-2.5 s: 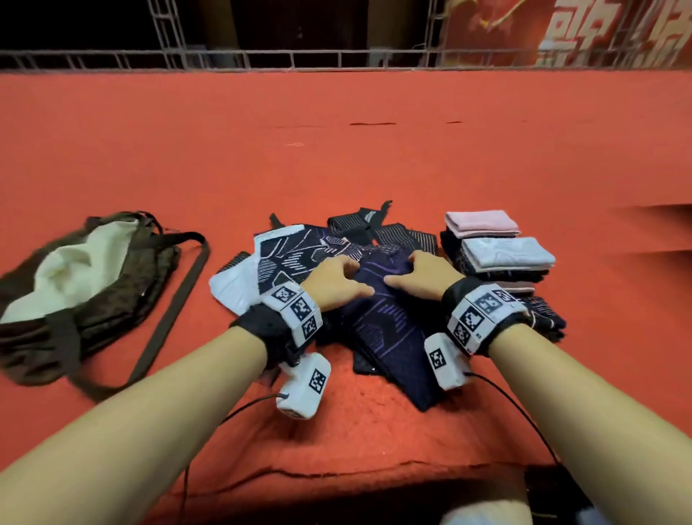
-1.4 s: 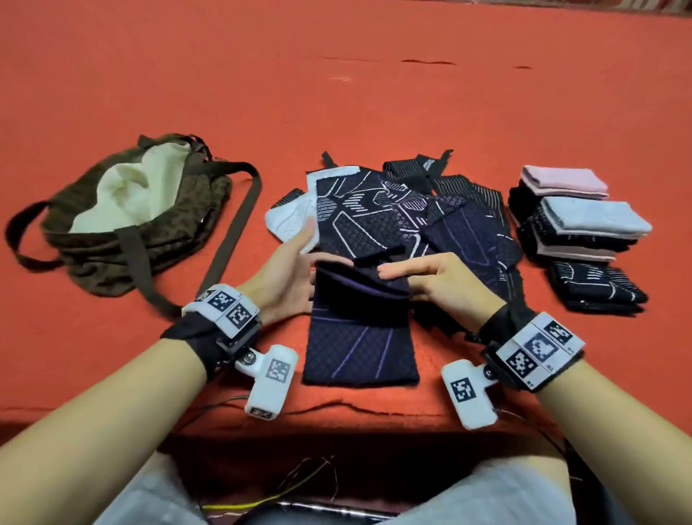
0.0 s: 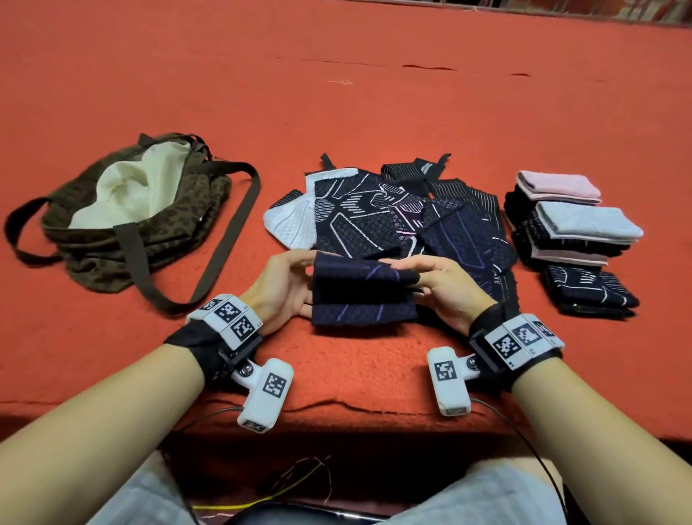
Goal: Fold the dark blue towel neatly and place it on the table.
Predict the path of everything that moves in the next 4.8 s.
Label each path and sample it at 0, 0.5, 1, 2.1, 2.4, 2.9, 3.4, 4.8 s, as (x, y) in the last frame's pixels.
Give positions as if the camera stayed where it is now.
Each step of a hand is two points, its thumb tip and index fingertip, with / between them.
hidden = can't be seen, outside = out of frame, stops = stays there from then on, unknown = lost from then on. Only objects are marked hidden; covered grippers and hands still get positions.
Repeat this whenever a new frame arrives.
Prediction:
dark blue towel with purple pattern: (363, 290) (362, 271) (463, 251) (573, 275) (600, 281) stops
dark blue towel with purple pattern: (466, 240) (466, 240) (466, 240) (466, 240) (442, 259) (430, 265) (378, 301) (370, 283)
left hand: (323, 253)/(350, 263) (349, 262)/(350, 234) (450, 244)/(417, 233) (486, 223)/(494, 215) (420, 231)/(424, 221) (398, 227)/(403, 231) (333, 239)/(360, 263) (348, 274)/(353, 248)
right hand: (400, 287)/(387, 272) (387, 268)/(381, 258) (491, 257)/(496, 239) (542, 246)/(541, 232) (447, 274)/(471, 254) (452, 221)/(429, 225) (406, 282)/(387, 265) (395, 279)/(387, 260)

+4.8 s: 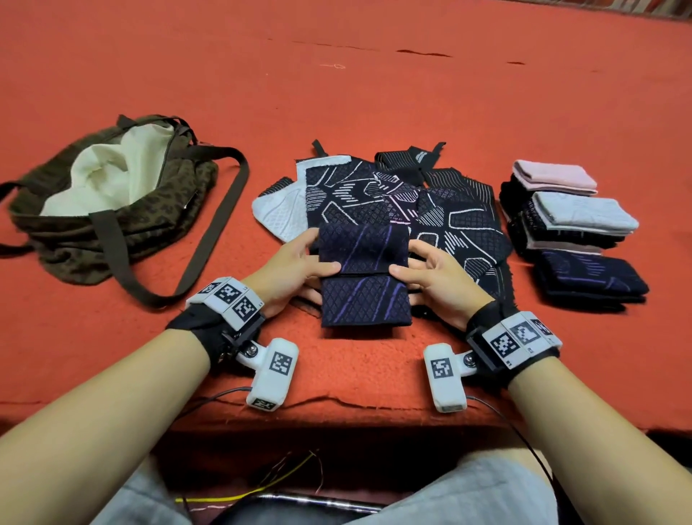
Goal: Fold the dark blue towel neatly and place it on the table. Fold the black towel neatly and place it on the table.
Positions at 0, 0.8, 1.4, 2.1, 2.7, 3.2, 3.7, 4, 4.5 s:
dark blue towel with purple pattern: (364, 275) (364, 271) (489, 250) (573, 266) (593, 264) stops
black towel with white pattern: (460, 231) (460, 231) (460, 231) (460, 231) (445, 247) (463, 250) (385, 315) (379, 308) (377, 323)
left hand: (341, 266)/(346, 239) (352, 245)/(353, 240) (471, 250)/(441, 221) (568, 270)/(559, 260) (419, 232)/(414, 218) (453, 225)/(432, 216) (347, 305)/(351, 300) (351, 218)/(354, 229) (358, 289)/(371, 272)
right hand: (389, 272)/(381, 251) (381, 263)/(381, 257) (508, 245)/(502, 248) (612, 280)/(608, 274) (452, 227)/(475, 207) (440, 210)/(451, 201) (366, 284)/(368, 260) (384, 248)/(368, 234) (389, 286)/(386, 273)

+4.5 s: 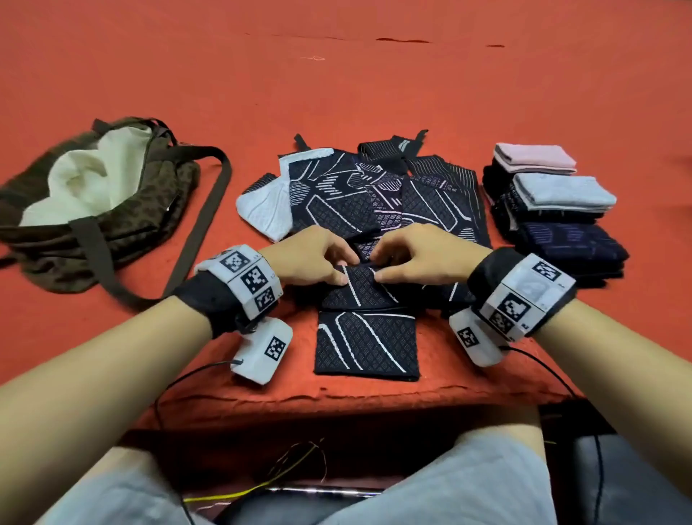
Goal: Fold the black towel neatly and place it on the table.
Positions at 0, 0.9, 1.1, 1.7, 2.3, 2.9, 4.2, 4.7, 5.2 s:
black towel with white pattern: (365, 312) (358, 302) (356, 302) (355, 305) (354, 295) (355, 319) (432, 230) (583, 219) (568, 236)
left hand: (345, 280)/(358, 262) (342, 267)/(334, 270) (340, 265)/(332, 269) (336, 264)/(335, 265) (336, 291)/(331, 272) (338, 317)/(340, 293) (412, 207)/(404, 222) (556, 210)/(554, 211) (543, 234)/(539, 231)
right hand: (376, 275)/(372, 263) (362, 281)/(364, 256) (368, 293)/(366, 266) (368, 264)/(364, 260) (377, 291)/(372, 267) (355, 313)/(374, 300) (449, 221)/(445, 213) (631, 217)/(636, 208) (617, 242)/(607, 236)

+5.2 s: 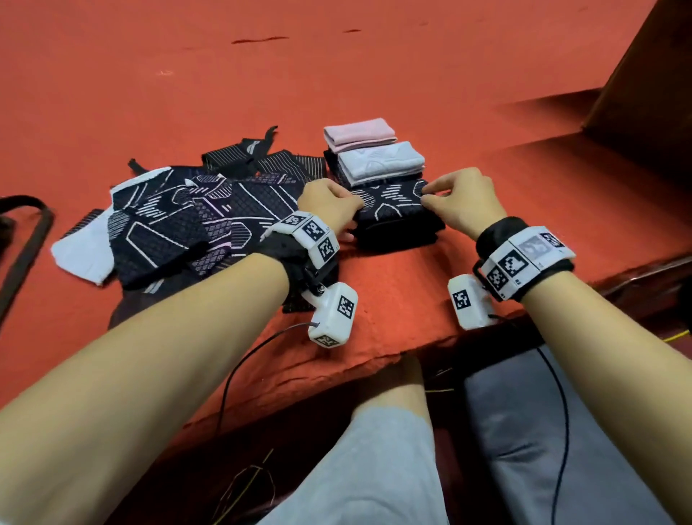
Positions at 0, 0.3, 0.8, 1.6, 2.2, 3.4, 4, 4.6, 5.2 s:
black towel with white pattern: (391, 201) (389, 199) (408, 195) stops
black towel with white pattern: (259, 217) (259, 217) (247, 238) (135, 232) (160, 252) (161, 327) (166, 341) (162, 324) (170, 324)
left hand: (361, 206)/(357, 204) (351, 191)/(346, 202) (236, 220)/(224, 212) (148, 212)/(154, 222) (184, 256)/(185, 235) (143, 314)/(161, 284) (140, 312)/(170, 304) (153, 310)/(168, 293) (132, 284)/(167, 299)
right hand: (427, 197)/(422, 194) (427, 184)/(415, 181) (280, 223)/(297, 213) (224, 206)/(206, 193) (213, 215)/(208, 233) (215, 295)/(195, 287) (217, 274)/(203, 276) (194, 300)/(193, 292) (229, 304)/(192, 294)

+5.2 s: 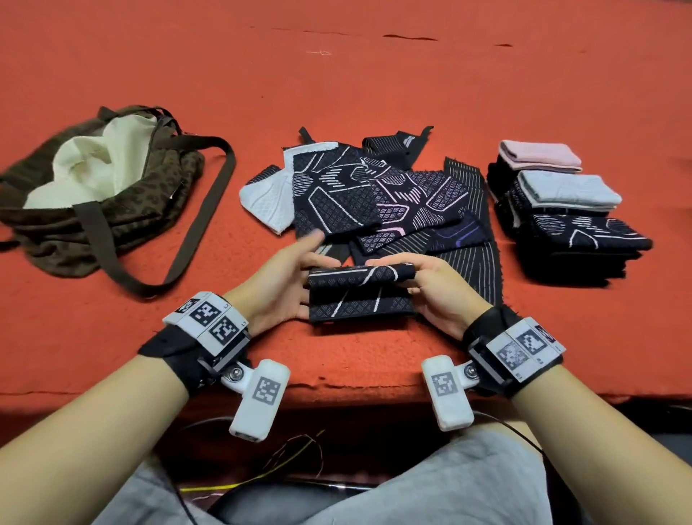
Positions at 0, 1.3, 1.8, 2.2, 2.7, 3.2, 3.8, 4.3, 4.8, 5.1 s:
black towel with white pattern: (361, 291) (609, 213) (594, 225) stops
black towel with pink pattern: (413, 203) (413, 203) (413, 203) (413, 203) (402, 197) (393, 155) (352, 288) (353, 301) (350, 294) (355, 283)
left hand: (329, 245)/(345, 266) (582, 210)/(567, 203) (564, 202)/(547, 209) (435, 233)/(447, 228) (377, 246)/(373, 200) (376, 195)/(356, 143) (322, 252)/(331, 243) (335, 258)/(341, 255) (338, 258)/(341, 257) (338, 258)/(341, 250)
right hand: (394, 288)/(370, 269) (650, 205)/(650, 202) (641, 220)/(635, 217) (461, 227)/(467, 218) (447, 217)/(445, 184) (419, 123)/(407, 137) (380, 268)/(366, 250) (398, 251)/(378, 246) (375, 244)/(362, 269) (371, 268)/(362, 259)

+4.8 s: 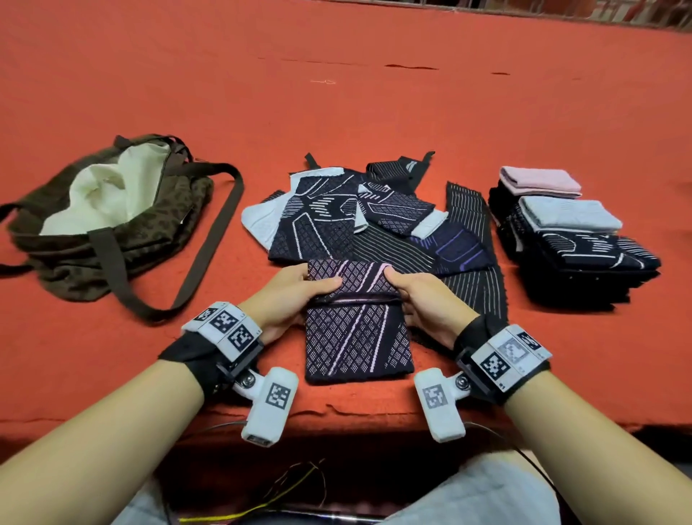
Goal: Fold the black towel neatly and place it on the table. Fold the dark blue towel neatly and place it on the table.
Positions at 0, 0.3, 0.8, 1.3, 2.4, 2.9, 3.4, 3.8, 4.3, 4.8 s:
black towel with pink pattern: (357, 319) (362, 309) (371, 299) (362, 299) (630, 338) stops
dark blue towel with white tag: (456, 246) (456, 246) (456, 246) (456, 246) (456, 246) (456, 246) (440, 242) (447, 172) (363, 291) (352, 317)
left hand: (344, 283)/(346, 281) (344, 282)/(347, 274) (324, 237)/(357, 286) (346, 278)/(347, 279) (582, 326)/(575, 324) (567, 309)/(572, 310) (414, 260)/(413, 250) (433, 237)/(399, 183) (355, 236)/(362, 232) (321, 240)/(343, 265)
right hand: (380, 269)/(368, 294) (376, 292)/(368, 283) (392, 293)/(382, 277) (377, 291)/(372, 273) (639, 339)/(642, 321) (606, 314)/(592, 302) (449, 251)/(472, 242) (467, 162)/(471, 146) (399, 244)/(382, 238) (393, 276)/(379, 269)

